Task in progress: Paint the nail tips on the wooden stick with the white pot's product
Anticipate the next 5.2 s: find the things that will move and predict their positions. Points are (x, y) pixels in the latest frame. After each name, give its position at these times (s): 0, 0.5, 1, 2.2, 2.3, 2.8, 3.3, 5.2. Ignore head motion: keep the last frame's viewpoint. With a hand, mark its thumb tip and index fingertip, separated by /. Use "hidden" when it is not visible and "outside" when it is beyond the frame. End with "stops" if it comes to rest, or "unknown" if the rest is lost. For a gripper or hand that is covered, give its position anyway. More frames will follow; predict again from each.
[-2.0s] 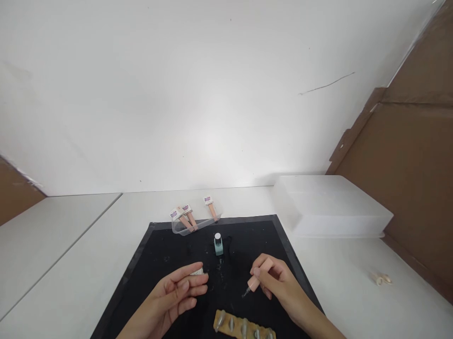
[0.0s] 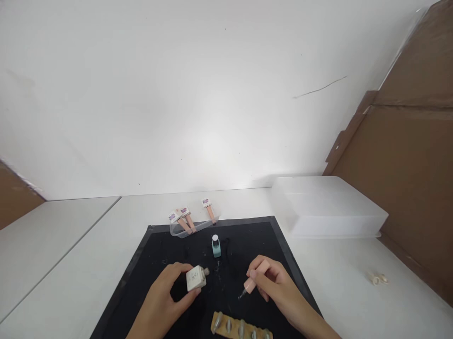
white square polish bottle: (196, 278) (197, 303) (192, 294) (197, 305) (198, 304) (196, 303) (184, 286) hidden
pink polish brush cap: (256, 277) (249, 291) (246, 298) (229, 313) (228, 313) (235, 314) (242, 298) hidden
left hand: (195, 285)/(195, 272) (191, 318)/(202, 286) (192, 310)/(195, 284) (197, 325)/(204, 295) (198, 326)/(206, 296) (190, 319)/(205, 284) (183, 284)/(194, 268) unknown
right hand: (247, 266)/(253, 286) (252, 296)/(239, 290) (250, 304)/(234, 297) (225, 323)/(220, 321) (225, 324)/(217, 322) (231, 322)/(222, 310) (236, 290)/(227, 295) unknown

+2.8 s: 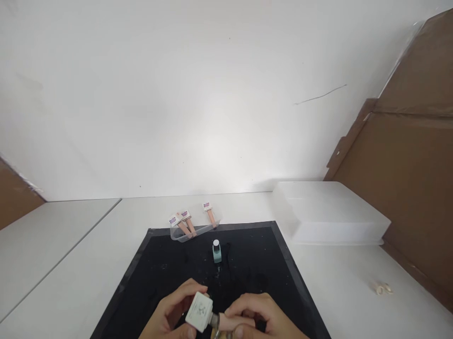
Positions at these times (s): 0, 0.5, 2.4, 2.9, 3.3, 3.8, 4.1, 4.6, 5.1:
white square polish bottle: (200, 312) (189, 292) hidden hidden hidden (190, 300) (185, 291) (186, 291) (191, 303)
pink polish brush cap: (236, 323) (244, 307) hidden (226, 334) (239, 322) (242, 314) (242, 314) (243, 315) (239, 312)
left hand: (191, 327)/(206, 291) (185, 291)/(196, 274) unknown
right hand: (233, 332)/(223, 319) (238, 298)/(229, 303) unknown

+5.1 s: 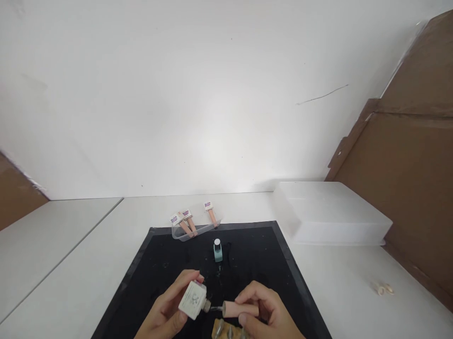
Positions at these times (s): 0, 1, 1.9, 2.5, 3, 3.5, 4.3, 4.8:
wooden stick with nail tips: (238, 334) (238, 334) (238, 334) (238, 334) (238, 334) (238, 334) (238, 334) outside
white square polish bottle: (193, 299) hidden (199, 311) (192, 301) (187, 294) (202, 294) stops
pink polish brush cap: (240, 310) (238, 318) (237, 321) (234, 328) (239, 317) (244, 306) (264, 277) (267, 284)
right hand: (240, 315)/(237, 310) (238, 320)/(230, 330) (233, 334)/(233, 322) (234, 329)/(230, 327) (240, 318)/(237, 313) (243, 325)/(247, 306) (262, 277)/(266, 276) (263, 289)/(261, 262)

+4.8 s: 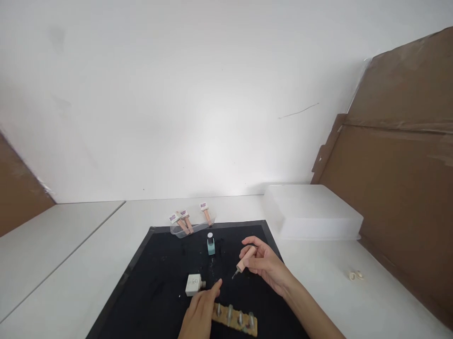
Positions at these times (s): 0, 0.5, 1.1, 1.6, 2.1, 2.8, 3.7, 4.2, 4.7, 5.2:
wooden stick with nail tips: (226, 304) (233, 327) (225, 333) (230, 306) (230, 294) (230, 296) (229, 298) (228, 299) (228, 300) (230, 304)
pink polish brush cap: (246, 258) (247, 262) (249, 272) (247, 272) (243, 277) (243, 277) (243, 279) (242, 278) (242, 273) (245, 271)
right hand: (242, 260)/(243, 243) (243, 268)/(243, 247) (249, 268)/(244, 252) (244, 267)/(240, 257) (241, 273)/(237, 263) (240, 273)/(237, 263) (239, 275)/(238, 264) (238, 276)/(236, 266) (239, 270)/(238, 261) (243, 265)/(241, 259)

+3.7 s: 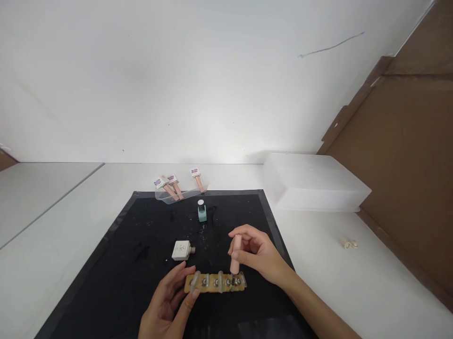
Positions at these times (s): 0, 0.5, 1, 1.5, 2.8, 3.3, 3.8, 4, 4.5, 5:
pink polish brush cap: (236, 254) (235, 254) (235, 247) (238, 246) (240, 253) (241, 254) (247, 245) (244, 254) (244, 241) (246, 255)
right hand: (231, 250)/(230, 237) (229, 252)/(228, 240) (231, 245)/(230, 234) (237, 239)/(234, 231) (236, 252)/(236, 241) (236, 249)/(236, 240) (239, 239)/(240, 234) (234, 250)/(235, 242) (236, 234)/(239, 231) (230, 250)/(250, 257)

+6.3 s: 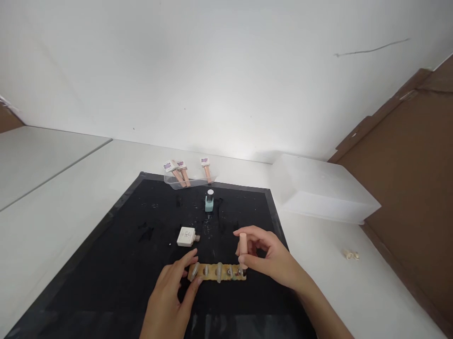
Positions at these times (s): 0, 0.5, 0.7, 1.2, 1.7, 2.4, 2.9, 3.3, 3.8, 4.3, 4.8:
pink polish brush cap: (243, 250) (240, 250) (243, 238) (245, 240) (243, 248) (244, 238) (249, 241) (253, 240) (257, 245) (261, 241) (264, 233)
left hand: (195, 271)/(195, 251) (196, 273)/(196, 251) (196, 272)/(197, 251) (197, 272)/(196, 251) (198, 272)/(198, 251) (197, 272)/(197, 251) (198, 271)/(197, 250) (201, 272)/(197, 251) (207, 270)/(197, 250) (209, 272)/(196, 250) (211, 271)/(197, 250)
right hand: (238, 256)/(231, 237) (235, 256)/(233, 245) (237, 244)/(236, 233) (238, 246)/(238, 236) (236, 252)/(236, 243) (237, 244)/(239, 237) (241, 244)/(246, 241) (245, 242)/(254, 242) (252, 248)/(258, 244) (256, 244)/(261, 243) (257, 235)/(263, 236)

